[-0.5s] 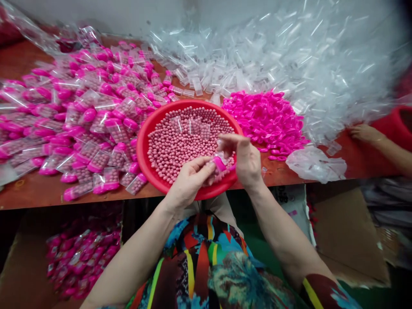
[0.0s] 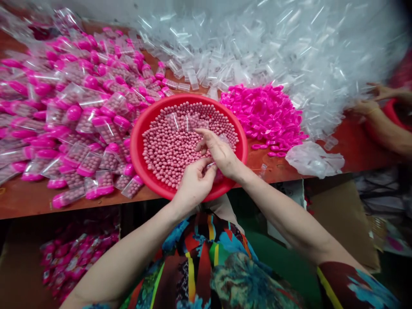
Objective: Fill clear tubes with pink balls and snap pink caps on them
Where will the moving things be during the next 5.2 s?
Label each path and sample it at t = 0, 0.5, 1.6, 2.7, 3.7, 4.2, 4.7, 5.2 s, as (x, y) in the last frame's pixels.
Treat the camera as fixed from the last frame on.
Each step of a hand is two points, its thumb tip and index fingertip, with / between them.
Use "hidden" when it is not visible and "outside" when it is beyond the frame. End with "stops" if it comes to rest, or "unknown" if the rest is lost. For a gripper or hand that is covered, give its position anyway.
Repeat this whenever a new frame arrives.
clear tube of pink balls: (203, 125) (202, 129) (216, 157) (214, 163) (223, 175) (211, 170) (65, 85) hidden
pink cap: hidden hidden hidden (218, 151) (234, 169) hidden hidden hidden
clear tube of pink balls: (192, 123) (192, 123) (192, 123) (192, 123) (192, 123) (197, 125) (202, 127) (199, 129)
right hand: (210, 135)/(195, 134) (200, 124)/(195, 125) (265, 141)/(260, 138) (226, 155)/(220, 149) (259, 123)/(210, 123) (208, 136)/(192, 123) (203, 120)/(203, 118) (202, 133)/(199, 127)

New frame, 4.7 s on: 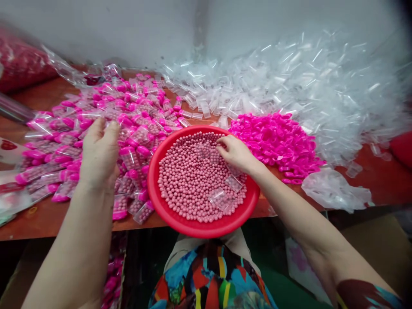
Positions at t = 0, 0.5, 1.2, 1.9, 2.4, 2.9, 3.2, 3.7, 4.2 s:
clear tube of pink balls: (214, 154) (212, 157) (220, 188) (219, 189) (224, 190) (223, 192) (224, 194) (225, 201) (226, 204)
pink cap: hidden hidden hidden hidden (269, 162) (223, 177) (222, 179) (223, 186) (235, 200)
left hand: (119, 122)/(114, 112) (211, 166)/(208, 157) (226, 187)/(222, 183) (227, 179)/(223, 178) (233, 184)/(230, 181) (229, 192)/(227, 184) (231, 192)/(230, 187) (232, 197)/(230, 191) (238, 203)/(237, 203)
right hand: (216, 148)/(215, 146) (215, 161)/(212, 154) (223, 193)/(224, 191) (266, 154)/(265, 151) (270, 165)/(267, 159) (234, 183)/(227, 177) (234, 189)/(225, 182) (239, 184)/(223, 181) (214, 161)/(199, 175)

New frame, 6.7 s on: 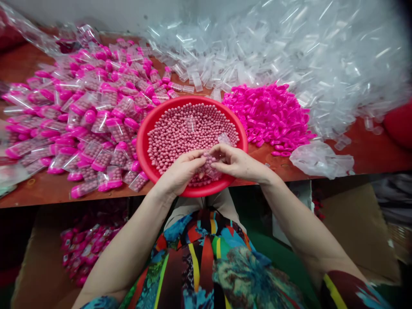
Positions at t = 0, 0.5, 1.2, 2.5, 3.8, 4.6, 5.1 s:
clear tube of pink balls: (209, 163) (205, 164) (204, 161) (206, 157) (193, 161) (197, 155) (193, 153)
pink cap: hidden hidden hidden (269, 135) (201, 151) (206, 150) (196, 147)
left hand: (211, 160)/(216, 155) (204, 160)/(209, 156) (204, 159)/(207, 155) (207, 153)/(203, 147) (203, 152)/(205, 150) (206, 151)/(205, 148) (203, 148)/(204, 147)
right hand: (211, 165)/(208, 158) (210, 167)/(211, 160) (209, 169)/(210, 163) (264, 136)/(264, 130) (208, 152)/(199, 149) (216, 130)/(208, 132) (190, 165)/(190, 143)

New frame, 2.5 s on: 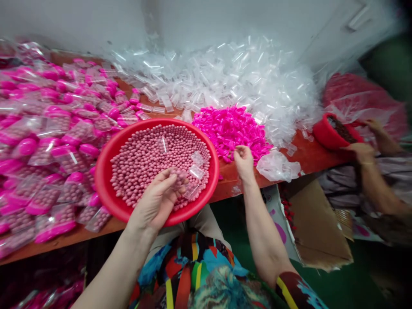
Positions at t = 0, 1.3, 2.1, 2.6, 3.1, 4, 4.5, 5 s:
clear tube of pink balls: (179, 182) (164, 190) (169, 182) (165, 180) hidden hidden hidden hidden
pink cap: (238, 151) (173, 176) (179, 174) (170, 171) hidden hidden hidden hidden
clear tube of pink balls: (164, 145) (164, 145) (164, 145) (164, 145) (163, 143) (173, 176) (182, 181) (188, 182)
left hand: (180, 176)/(177, 170) (175, 178)/(178, 174) (179, 175)/(179, 171) (176, 173)/(177, 171) (132, 128)/(126, 121) (175, 176)/(177, 171) (183, 178)/(181, 174) (189, 181)/(187, 175)
right hand: (234, 152)/(233, 147) (180, 178)/(172, 174) (187, 154)/(180, 155) (165, 190)/(164, 168) (166, 146)/(162, 142) (177, 177)/(176, 168) (227, 158)/(226, 157) (215, 169)/(214, 158)

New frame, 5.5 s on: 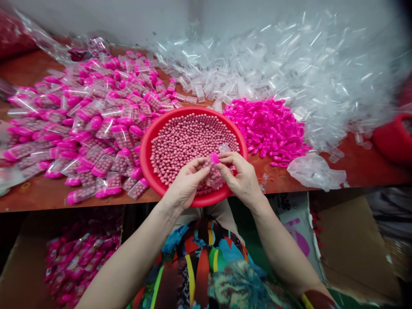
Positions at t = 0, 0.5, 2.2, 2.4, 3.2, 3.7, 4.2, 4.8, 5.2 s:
clear plastic tube: (205, 172) (205, 172) (205, 172) (208, 167) (206, 140) (187, 131) stops
clear plastic tube: (225, 149) (225, 149) (225, 149) hidden hidden hidden (222, 142) (201, 150) (193, 149)
left hand: (216, 168)/(213, 161) (211, 164)/(209, 162) (179, 132)/(182, 128) (202, 173)/(203, 170) unknown
right hand: (218, 167)/(217, 163) (217, 167)/(209, 159) (226, 144)/(221, 144) (213, 163)/(206, 162) (209, 143)/(204, 145) (181, 138)/(188, 131) (215, 140)/(210, 137) (204, 158)/(201, 138) (194, 150)/(191, 152)

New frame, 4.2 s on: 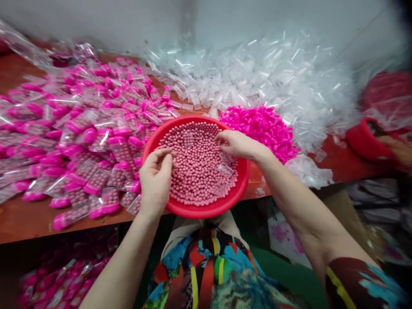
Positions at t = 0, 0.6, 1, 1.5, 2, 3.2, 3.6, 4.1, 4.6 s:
clear plastic tube: (224, 149) (208, 159) (196, 158) (202, 138) (200, 141) stops
clear plastic tube: (225, 170) (225, 170) (225, 170) (225, 170) (216, 176) (175, 152) (179, 154) stops
clear plastic tube: (220, 189) (220, 189) (220, 189) (220, 189) (220, 189) (220, 189) (225, 189) (219, 178) (195, 175)
left hand: (173, 156)/(173, 151) (213, 158)/(207, 154) (178, 146)/(169, 141) (172, 154)/(170, 150) (180, 159)/(181, 156) (166, 163)/(167, 159) (172, 163)/(174, 159) stops
right hand: (218, 148)/(213, 145) (210, 167)/(206, 147) (197, 159)/(194, 161) (197, 145)/(199, 134) (221, 179)/(215, 174) (174, 155)/(177, 148) (228, 190)/(218, 187) (218, 179)/(215, 175) (194, 180)/(191, 169)

